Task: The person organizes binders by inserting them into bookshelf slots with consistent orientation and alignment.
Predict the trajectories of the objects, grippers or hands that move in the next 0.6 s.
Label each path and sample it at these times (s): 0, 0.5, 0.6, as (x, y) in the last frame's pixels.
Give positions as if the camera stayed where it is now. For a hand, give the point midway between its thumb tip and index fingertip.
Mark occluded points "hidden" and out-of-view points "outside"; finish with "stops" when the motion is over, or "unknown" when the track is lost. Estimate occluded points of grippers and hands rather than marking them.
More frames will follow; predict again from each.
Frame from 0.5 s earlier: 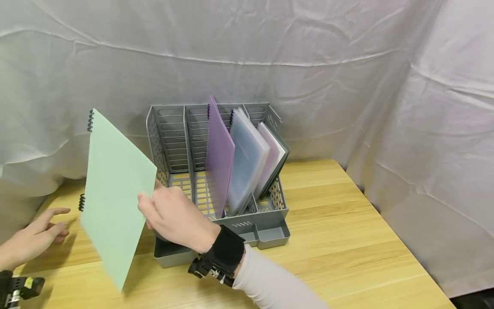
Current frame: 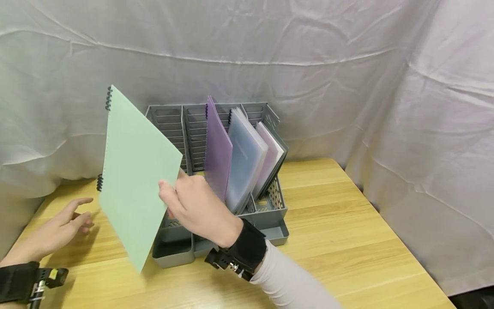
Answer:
mint green spiral binder: (137, 174) (160, 157) hidden
left hand: (92, 203) (121, 195) unknown
right hand: (166, 195) (189, 181) unknown

